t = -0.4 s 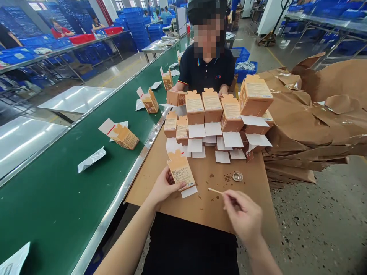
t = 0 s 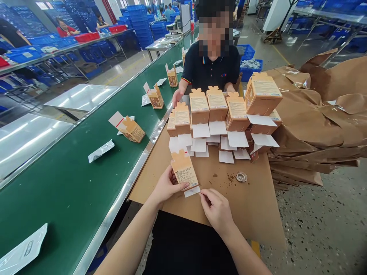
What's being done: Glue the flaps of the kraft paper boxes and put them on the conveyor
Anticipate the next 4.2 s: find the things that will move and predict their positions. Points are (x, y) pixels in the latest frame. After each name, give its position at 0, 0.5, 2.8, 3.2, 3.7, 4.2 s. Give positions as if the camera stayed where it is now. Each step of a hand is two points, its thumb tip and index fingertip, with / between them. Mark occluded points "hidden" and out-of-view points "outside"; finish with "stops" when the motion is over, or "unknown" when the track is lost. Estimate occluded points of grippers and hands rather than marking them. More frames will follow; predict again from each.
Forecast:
cotton glue swab: (198, 192) (220, 199) (265, 197) (252, 183) (244, 182) (207, 198)
kraft paper box: (184, 170) (185, 180) (117, 147) stops
kraft paper box: (182, 117) (182, 117) (159, 129) (184, 178) (193, 172) (193, 174)
left hand: (190, 184)/(183, 169) (192, 195)/(183, 174) (159, 131)/(161, 132) (183, 186)/(179, 171) (194, 183)/(188, 168) (195, 187)/(190, 171)
right hand: (203, 191)/(198, 198) (230, 203)/(226, 208) (280, 206)/(271, 208) (262, 186)/(254, 189) (250, 188)/(243, 191) (213, 197)/(209, 204)

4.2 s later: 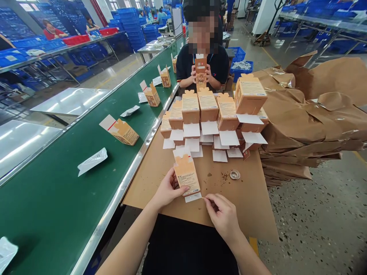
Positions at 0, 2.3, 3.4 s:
cotton glue swab: (201, 197) (253, 200) (191, 196)
kraft paper box: (186, 174) (118, 109) (118, 109)
kraft paper box: (175, 116) (158, 111) (168, 173)
left hand: (189, 188)/(184, 172) (155, 111)/(154, 115) (177, 186)/(172, 174)
right hand: (208, 196)/(204, 204) (266, 208)/(263, 209) (198, 195)/(195, 203)

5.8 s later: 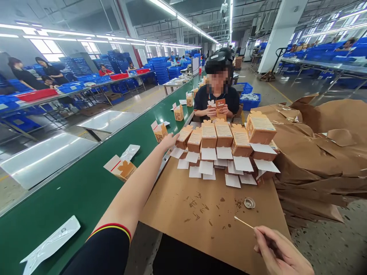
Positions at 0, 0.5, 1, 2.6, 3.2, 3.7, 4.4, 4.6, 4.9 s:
cotton glue swab: (244, 223) (260, 208) (242, 208) (233, 224) (248, 222) (246, 218) (255, 204) (215, 217) (195, 221)
kraft paper box: (173, 151) (160, 155) (185, 189) (143, 188) (148, 160) stops
kraft paper box: hidden hidden (183, 143) (183, 143) (183, 143) (182, 140) (183, 193) stops
right hand: (257, 231)/(254, 236) (272, 213)/(266, 217) (249, 212)/(246, 215) (244, 229)/(242, 236) (258, 226)/(258, 231) (258, 225)/(256, 232) (265, 207)/(261, 213) (224, 219)/(221, 224) (201, 219)/(197, 228)

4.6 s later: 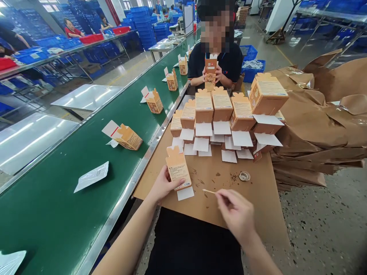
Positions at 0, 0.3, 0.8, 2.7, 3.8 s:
cotton glue swab: (210, 192) (191, 195) (214, 195) (255, 193) (196, 189)
kraft paper box: (178, 170) (178, 171) (179, 183) (114, 130) (114, 130)
kraft paper box: (177, 122) (177, 122) (177, 122) (158, 108) (180, 167)
left hand: (185, 179)/(178, 168) (187, 182)/(179, 171) (189, 196)/(176, 177) (160, 109)/(161, 116) (187, 180)/(180, 169)
right hand: (220, 193)/(216, 197) (196, 193)/(192, 201) (224, 197)/(221, 204) (268, 197)/(264, 201) (201, 188)/(196, 194)

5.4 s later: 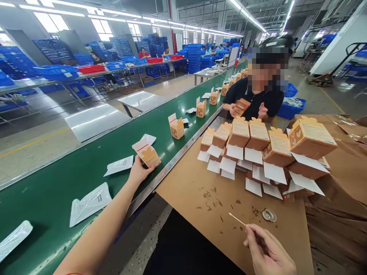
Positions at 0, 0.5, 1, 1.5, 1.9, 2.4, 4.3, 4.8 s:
cotton glue swab: (238, 219) (260, 232) (287, 248) (279, 219) (252, 218) (219, 211) (270, 228) (277, 225)
kraft paper box: (149, 156) (214, 114) stops
kraft paper box: (208, 137) (208, 137) (215, 128) (205, 178) (212, 179) (211, 180) (203, 143) (203, 143)
kraft paper box: (239, 131) (239, 131) (239, 131) (239, 131) (239, 131) (239, 131) (240, 132) (219, 136)
left hand: (156, 166)/(146, 158) (162, 160)/(149, 155) (214, 126)/(207, 130) (202, 192)/(196, 181) (214, 193)/(206, 181) (214, 197)/(206, 183) (234, 125)/(226, 130) (217, 144)/(215, 141)

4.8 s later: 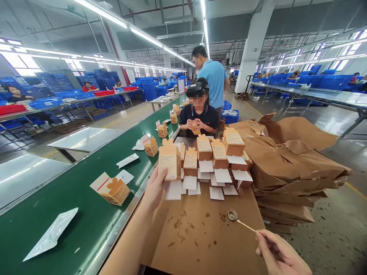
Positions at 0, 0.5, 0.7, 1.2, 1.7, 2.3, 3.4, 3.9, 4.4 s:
cotton glue swab: (235, 223) (239, 218) (237, 216) (185, 240) (207, 241) (207, 244) hidden hidden (248, 223)
kraft paper box: (169, 160) (174, 213) (174, 212) (172, 211) (173, 221) (153, 220) (107, 193) stops
kraft paper box: hidden hidden hidden hidden (169, 151) (169, 151) (169, 151) (164, 165) (155, 188)
left hand: (169, 168)/(172, 164) (176, 222)/(171, 209) (175, 223)/(170, 207) (175, 226)/(171, 210) (178, 240)/(171, 217) (159, 232)/(151, 216) (110, 207)/(87, 208) unknown

